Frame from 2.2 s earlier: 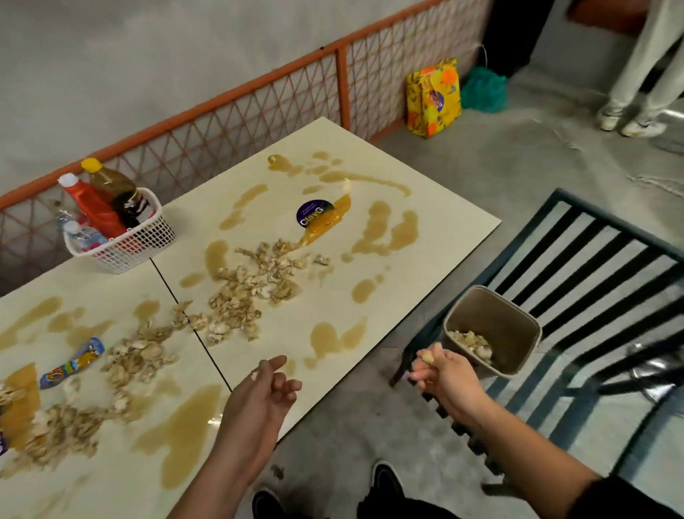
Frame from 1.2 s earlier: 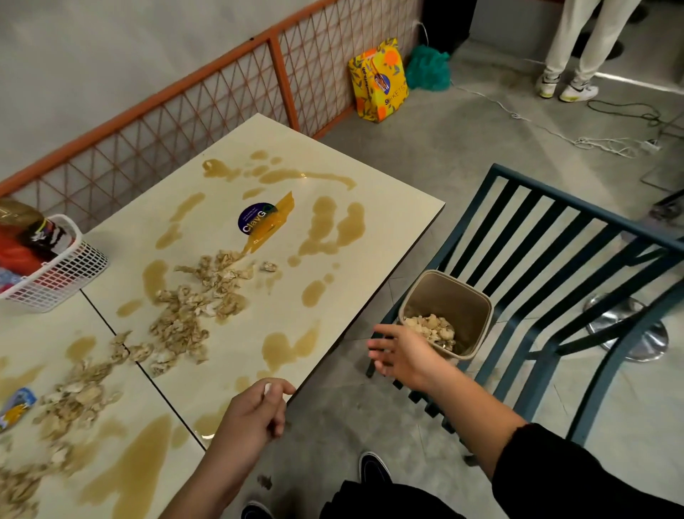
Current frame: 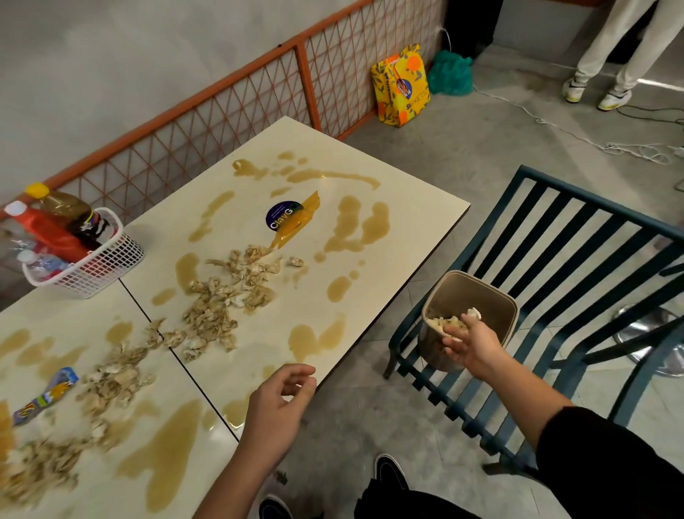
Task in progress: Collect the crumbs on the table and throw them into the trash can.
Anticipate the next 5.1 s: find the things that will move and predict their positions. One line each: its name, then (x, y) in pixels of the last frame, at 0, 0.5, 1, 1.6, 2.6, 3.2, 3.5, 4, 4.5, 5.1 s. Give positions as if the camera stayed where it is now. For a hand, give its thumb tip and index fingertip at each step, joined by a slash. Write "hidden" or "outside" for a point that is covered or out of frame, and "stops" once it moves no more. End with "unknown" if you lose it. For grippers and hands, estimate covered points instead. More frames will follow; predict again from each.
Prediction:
crumpled beige crumb: (99, 430) (99, 430) (99, 430) (94, 436) (61, 446) (49, 464) (43, 473) (31, 491) hidden hidden
left hand: (313, 381)/(316, 374) (239, 425)/(244, 422) (75, 517)/(81, 516) outside outside outside outside outside outside outside
right hand: (460, 320)/(451, 324) (328, 366)/(322, 369) (153, 432)/(151, 436) (82, 462)/(82, 441) (16, 475)/(32, 467) (35, 457)/(49, 464) (20, 463)/(42, 470) outside (5, 467)/(4, 489) (135, 369)/(132, 351)

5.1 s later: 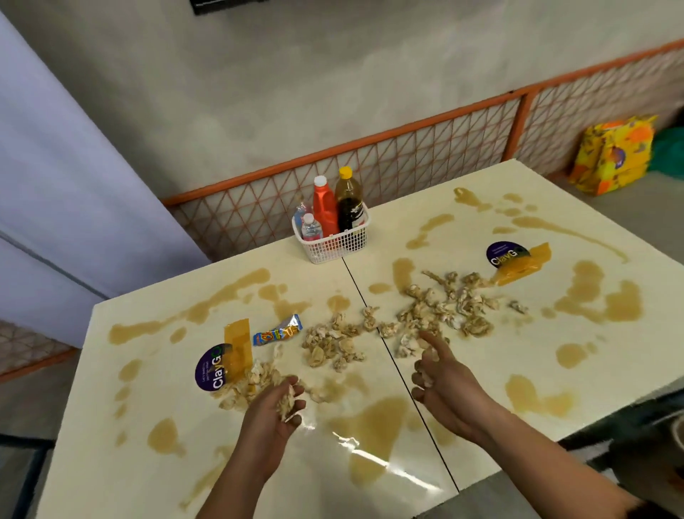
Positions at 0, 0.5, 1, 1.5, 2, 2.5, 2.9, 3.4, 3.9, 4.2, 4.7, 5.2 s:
crumpled beige crumb clump: (286, 402) (369, 390) (475, 421) (525, 448) (579, 478) (615, 475) (639, 468) outside outside hidden hidden hidden
left hand: (293, 383)/(302, 379) (372, 370)/(384, 378) (472, 388)/(488, 415) (561, 430)/(578, 461) (577, 459)/(606, 469) (636, 485)/(647, 468) (637, 467)/(647, 463) outside (614, 442)/(638, 446) (518, 418)/(536, 418) (323, 412)/(336, 410) (237, 417)/(244, 415)
right hand: (429, 355)/(422, 337) (593, 377)/(611, 404) outside outside (683, 491)/(639, 499) (636, 477)/(605, 471) (647, 468)/(629, 463) outside outside (657, 434)/(640, 418) (414, 394)/(405, 390) (309, 402)/(308, 402)

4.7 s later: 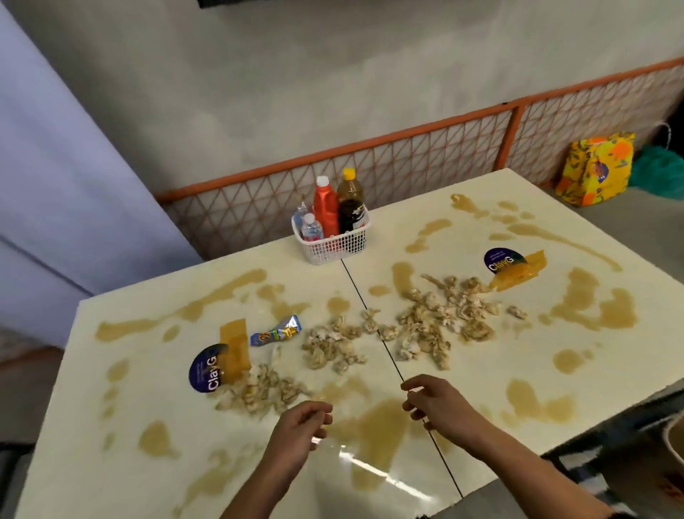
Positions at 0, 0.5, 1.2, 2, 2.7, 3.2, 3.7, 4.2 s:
ragged beige crumb clump: (228, 400) (228, 400) (215, 399) (218, 408) (214, 405) (315, 373) (444, 373) (514, 411)
left hand: (320, 416)/(333, 415) (229, 424)/(236, 422) (213, 397)/(214, 392) (228, 403)/(231, 406) (220, 402)/(220, 400) (305, 372)/(315, 364) (456, 374)/(473, 382) (526, 420)/(534, 408)
right hand: (413, 397)/(403, 393) (305, 407)/(304, 407) (279, 402)/(278, 404) (285, 405)/(272, 404) (341, 398)/(332, 397) (364, 373)/(345, 397) (457, 396)/(459, 400) (627, 476)/(597, 427)

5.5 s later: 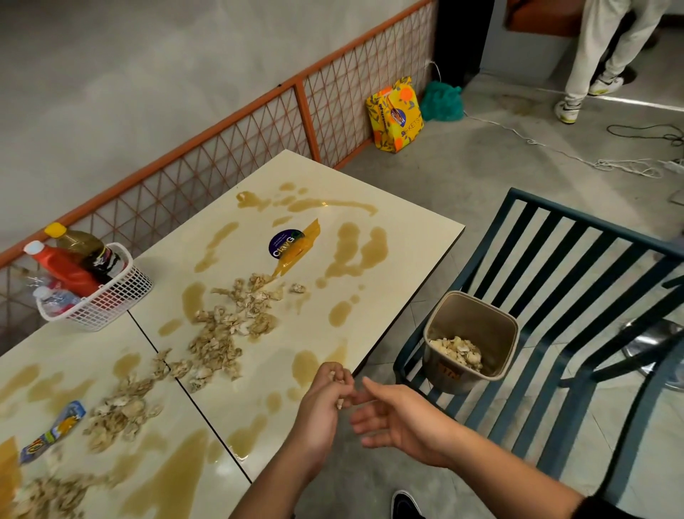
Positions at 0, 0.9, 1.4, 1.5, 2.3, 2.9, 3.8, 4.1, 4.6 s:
ragged beige crumb clump: (342, 400) (356, 395) (469, 340) (475, 334) hidden hidden hidden hidden hidden
bunch of beige crumbs: hidden hidden hidden hidden hidden (70, 507) (70, 507) (67, 518) outside
left hand: (353, 381)/(348, 384) (363, 403)/(362, 363) (319, 397)/(324, 387) (313, 401)/(319, 393) (243, 436)/(251, 428) outside outside/(66, 514) outside outside
right hand: (360, 382)/(350, 406) (359, 400)/(356, 389) (473, 335)/(465, 345) (479, 331)/(471, 342) (352, 375)/(346, 377) (151, 453)/(145, 460) outside outside outside

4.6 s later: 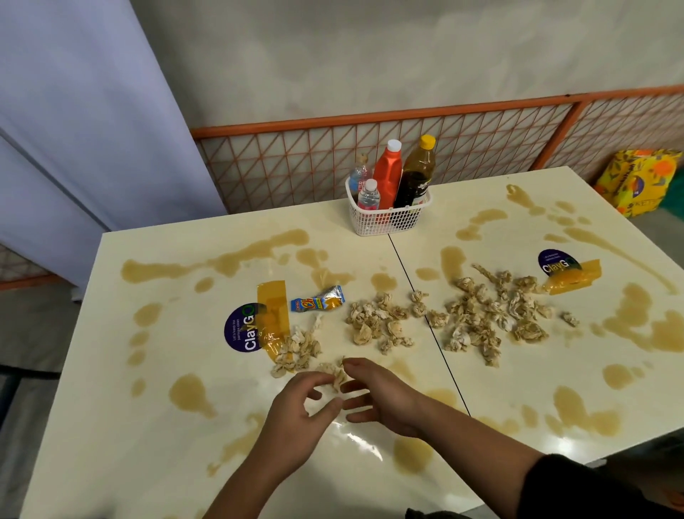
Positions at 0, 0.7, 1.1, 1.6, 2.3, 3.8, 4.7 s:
bunch of beige crumbs: (335, 373) (337, 395) (346, 383) (342, 385) (411, 391) hidden outside
left hand: (340, 401)/(339, 379) (346, 396)/(337, 400) (346, 380)/(349, 371) (335, 371)/(336, 371) (434, 418)/(435, 386) outside outside
right hand: (342, 366)/(335, 373) (332, 376)/(312, 397) (342, 383)/(324, 379) (345, 401)/(327, 389) (412, 377)/(400, 384) outside outside

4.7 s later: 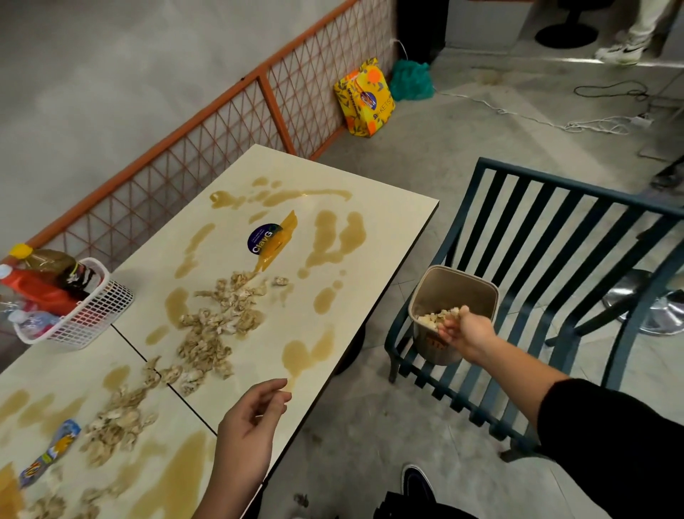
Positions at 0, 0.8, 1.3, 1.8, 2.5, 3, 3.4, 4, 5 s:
left hand: (279, 399)/(288, 387) (236, 422)/(245, 415) (97, 501)/(106, 496) outside outside outside outside outside outside/(67, 514)
right hand: (460, 310)/(446, 320) (334, 362)/(328, 369) (159, 396)/(163, 404) (46, 482)/(53, 489) outside outside outside outside (109, 472)/(104, 475)

